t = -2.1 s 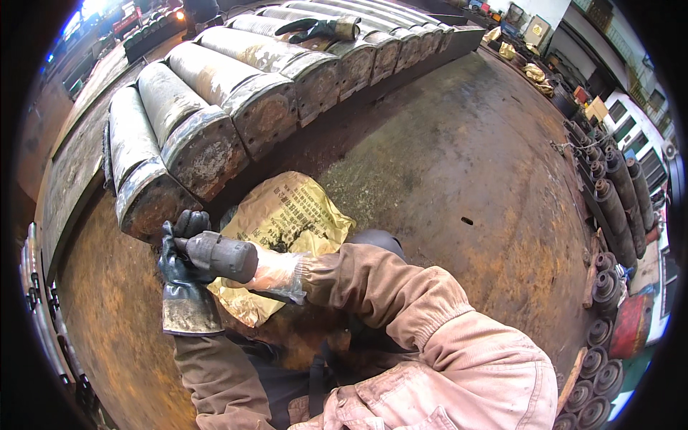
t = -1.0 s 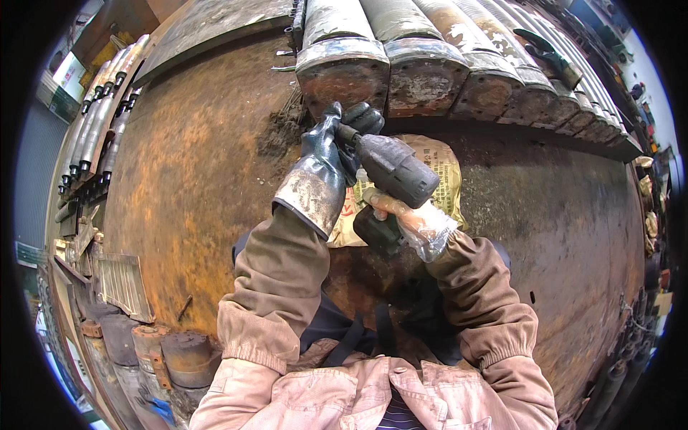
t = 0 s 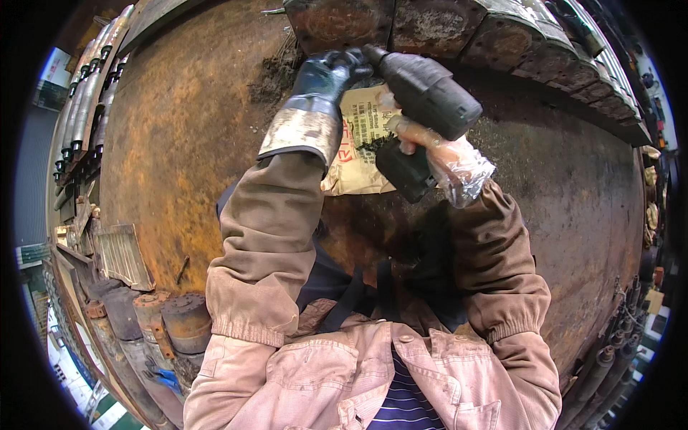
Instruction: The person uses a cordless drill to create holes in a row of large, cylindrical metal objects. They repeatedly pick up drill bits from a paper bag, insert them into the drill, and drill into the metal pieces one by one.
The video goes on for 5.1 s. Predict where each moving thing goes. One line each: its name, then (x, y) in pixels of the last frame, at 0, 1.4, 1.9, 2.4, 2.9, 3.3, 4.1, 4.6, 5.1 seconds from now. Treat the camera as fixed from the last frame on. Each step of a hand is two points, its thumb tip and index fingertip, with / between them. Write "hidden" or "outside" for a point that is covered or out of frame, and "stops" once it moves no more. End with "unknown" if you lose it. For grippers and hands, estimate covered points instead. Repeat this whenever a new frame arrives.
black cordless drill: (426, 105) (336, 59) (321, 62) (330, 65) (363, 86) (421, 127) (457, 150) (466, 145) (468, 145)
left hand: (357, 51)/(360, 56) (219, 47)/(238, 43) (219, 51)/(237, 46) (249, 41)/(268, 41) (308, 29)/(325, 42) (371, 48)/(399, 54) (418, 62)/(444, 77) (421, 56)/(460, 69) (425, 60)/(455, 75)
right hand: (398, 125)/(397, 95) (309, 79)/(323, 61) (295, 85)/(312, 65) (316, 83)/(322, 68) (343, 111)/(343, 93) (392, 156)/(386, 129) (433, 176)/(433, 121) (442, 169)/(436, 147) (447, 165)/(444, 150)

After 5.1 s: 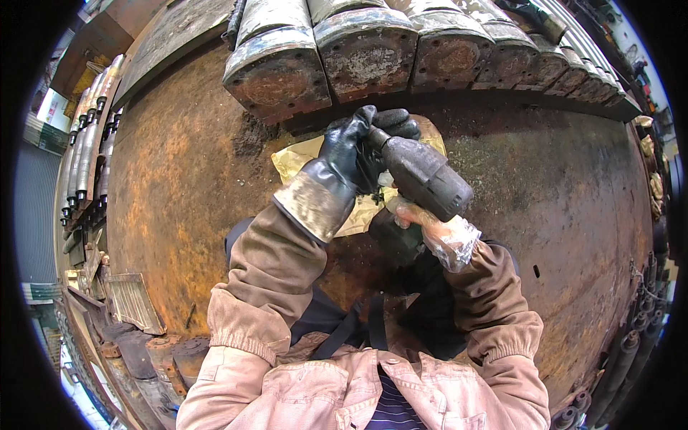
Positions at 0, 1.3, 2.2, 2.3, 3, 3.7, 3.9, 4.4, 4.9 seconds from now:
black cordless drill: (421, 185) (443, 165) (442, 150) (443, 152) (437, 166) stops
loose dark rubber glove with pale cuff: (537, 16) (537, 16) (537, 16) (537, 16) (537, 16) (537, 16) (537, 16) (537, 16) (518, 26)
left hand: (367, 108)/(399, 116) (314, 89)/(332, 85) (310, 113)/(329, 113) (312, 113)/(330, 113) (352, 127)/(361, 122) (368, 121)/(374, 117) (367, 129)/(372, 122) (382, 137)/(387, 124) (367, 120)/(386, 121)
right hand: (400, 209)/(396, 195) (425, 181)/(429, 131) (427, 160)/(436, 160) (427, 163)/(436, 161) (424, 178)/(441, 164) (565, 78)/(560, 77) (564, 44)/(566, 39) (550, 14)/(552, 18) (544, 46)/(542, 35)

